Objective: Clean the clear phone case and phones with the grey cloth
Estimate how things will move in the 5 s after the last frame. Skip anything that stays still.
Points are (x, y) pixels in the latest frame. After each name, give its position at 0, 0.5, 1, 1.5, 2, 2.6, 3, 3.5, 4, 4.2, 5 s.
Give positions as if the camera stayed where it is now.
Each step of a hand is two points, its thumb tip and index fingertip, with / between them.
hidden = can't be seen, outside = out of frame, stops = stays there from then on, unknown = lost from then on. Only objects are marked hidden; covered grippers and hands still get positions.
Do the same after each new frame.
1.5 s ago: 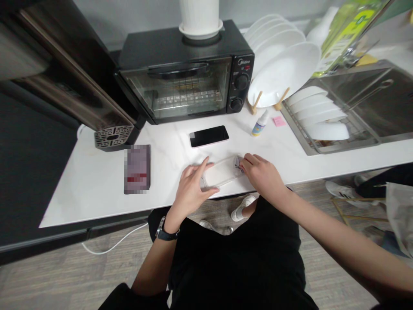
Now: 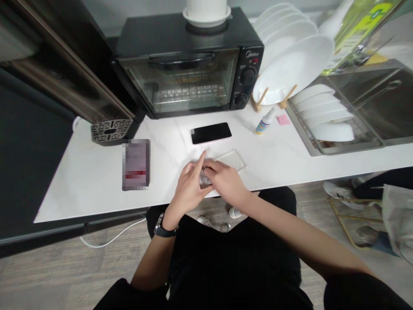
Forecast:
clear phone case: (223, 168) (224, 168) (223, 168) (223, 168) (217, 165) (221, 165) (216, 176) (216, 176) (219, 172) stops
grey cloth: (205, 177) (243, 162) (205, 179) (238, 160) (208, 176) (264, 161) (228, 162) (232, 161) (197, 183) (206, 181) (207, 180)
left hand: (214, 184)/(206, 150) (217, 186)/(209, 150) (214, 184)/(207, 150) (218, 184)/(211, 151) (217, 183)/(208, 156) (209, 173)/(204, 155) (215, 179)/(218, 174) (214, 180)/(219, 175) (208, 180)/(217, 181) (211, 180)/(211, 189) (211, 179)/(210, 190)
right hand: (210, 173)/(206, 172) (246, 162)/(244, 167) (205, 177)/(204, 181) (243, 157)/(241, 159) (210, 172)/(211, 177) (266, 156)/(262, 156) (231, 168)/(225, 162) (243, 168)/(230, 157) (211, 193)/(196, 185) (222, 186)/(207, 180) (221, 188)/(207, 182)

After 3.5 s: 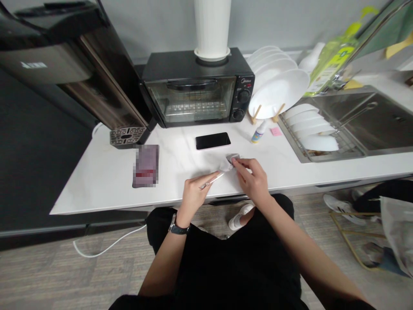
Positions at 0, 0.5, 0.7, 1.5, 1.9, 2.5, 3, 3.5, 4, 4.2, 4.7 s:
grey cloth: (230, 163) (199, 181) (207, 180) (208, 178) (231, 155) (223, 168) (201, 180) (234, 157) (203, 181) (221, 171) (204, 179)
left hand: (214, 180)/(219, 176) (209, 180)/(216, 181) (211, 180)/(211, 188) (211, 179)/(210, 189) (213, 180)/(219, 173) (213, 180)/(217, 182) (209, 179)/(218, 176) (215, 180)/(219, 174) (211, 181)/(217, 182) (213, 179)/(215, 186) (210, 181)/(214, 185)
right hand: (239, 170)/(228, 159) (211, 191)/(199, 182) (221, 185)/(208, 178) (220, 186)/(208, 178) (240, 164)/(234, 151) (234, 173)/(227, 161) (213, 190)/(205, 178) (244, 164)/(235, 151) (217, 190)/(208, 179) (234, 177)/(224, 166) (215, 188)/(207, 175)

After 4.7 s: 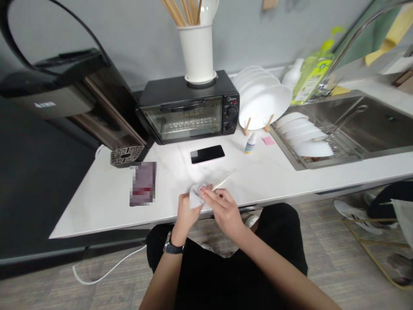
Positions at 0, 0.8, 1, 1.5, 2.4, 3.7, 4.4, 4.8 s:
grey cloth: (197, 194) (198, 195) (197, 196) (203, 190) (191, 196) (222, 176) (224, 176) (196, 195)
left hand: (206, 195)/(210, 198) (206, 194)/(210, 195) (206, 194)/(210, 199) (208, 193)/(210, 196) (203, 194)/(211, 191) (209, 191)/(212, 188) (210, 192)/(213, 186) (205, 193)/(211, 194)
right hand: (210, 202)/(200, 189) (214, 200)/(203, 189) (214, 200)/(201, 193) (217, 195)/(207, 182) (205, 205)/(195, 193) (234, 181)/(225, 167) (238, 181)/(227, 168) (212, 201)/(198, 192)

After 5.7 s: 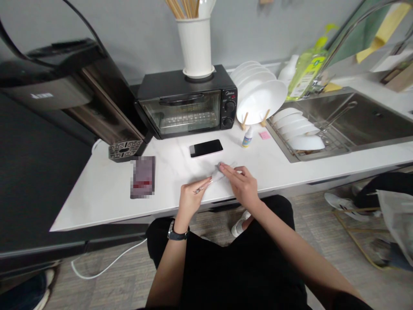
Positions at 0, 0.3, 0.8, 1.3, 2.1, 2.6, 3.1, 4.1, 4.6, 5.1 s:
grey cloth: (218, 171) (208, 179) (227, 164) (199, 185) (217, 170) (195, 182) (202, 177) (222, 163) (198, 180) (198, 181)
right hand: (232, 176)/(220, 166) (220, 183)/(209, 170) (237, 171)/(226, 160) (214, 189)/(199, 181) (230, 177)/(217, 166) (206, 194)/(192, 183) (212, 186)/(201, 173) (233, 173)/(221, 160) (211, 189)/(197, 180) (206, 194)/(193, 183)

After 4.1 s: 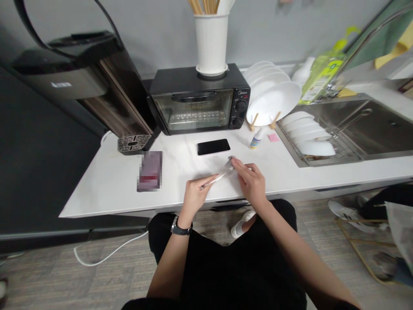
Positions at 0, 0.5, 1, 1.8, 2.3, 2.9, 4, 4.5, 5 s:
clear phone case: (218, 177) (220, 176) (219, 178) (222, 172) (230, 170) (227, 174) (228, 175) (229, 171) (231, 172)
grey cloth: (230, 163) (205, 178) (205, 178) (234, 162) (247, 166) (233, 167) (232, 171) (241, 163) (243, 162)
left hand: (214, 181)/(218, 177) (211, 181)/(216, 184) (208, 181)/(216, 186) (212, 180)/(213, 176) (224, 170)/(223, 166) (222, 176)/(229, 174) (223, 176)/(233, 170) (223, 174)/(232, 166) (225, 175)/(233, 166)
right hand: (241, 173)/(230, 160) (217, 188)/(204, 177) (212, 192)/(201, 180) (241, 174)/(231, 160) (255, 170)/(252, 156) (237, 176)/(226, 166) (233, 183)/(229, 173) (249, 171)/(247, 159) (251, 167)/(248, 157)

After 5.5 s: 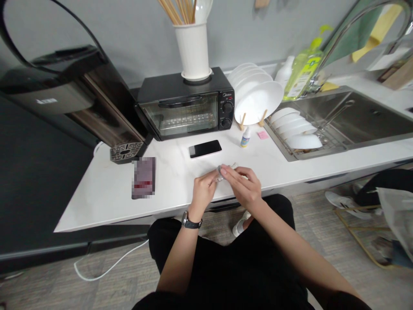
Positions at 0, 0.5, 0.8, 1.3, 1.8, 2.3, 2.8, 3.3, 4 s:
grey cloth: (223, 171) (225, 169) (230, 163) (226, 169) (230, 162) (226, 168) (228, 162) (226, 167) (224, 167)
right hand: (229, 178)/(224, 170) (229, 178)/(225, 170) (236, 172)/(230, 163) (221, 183)/(215, 176) (239, 168)/(231, 159) (224, 179)/(217, 169) (236, 166)/(230, 152) (225, 177)/(214, 172) (222, 178)/(214, 170)

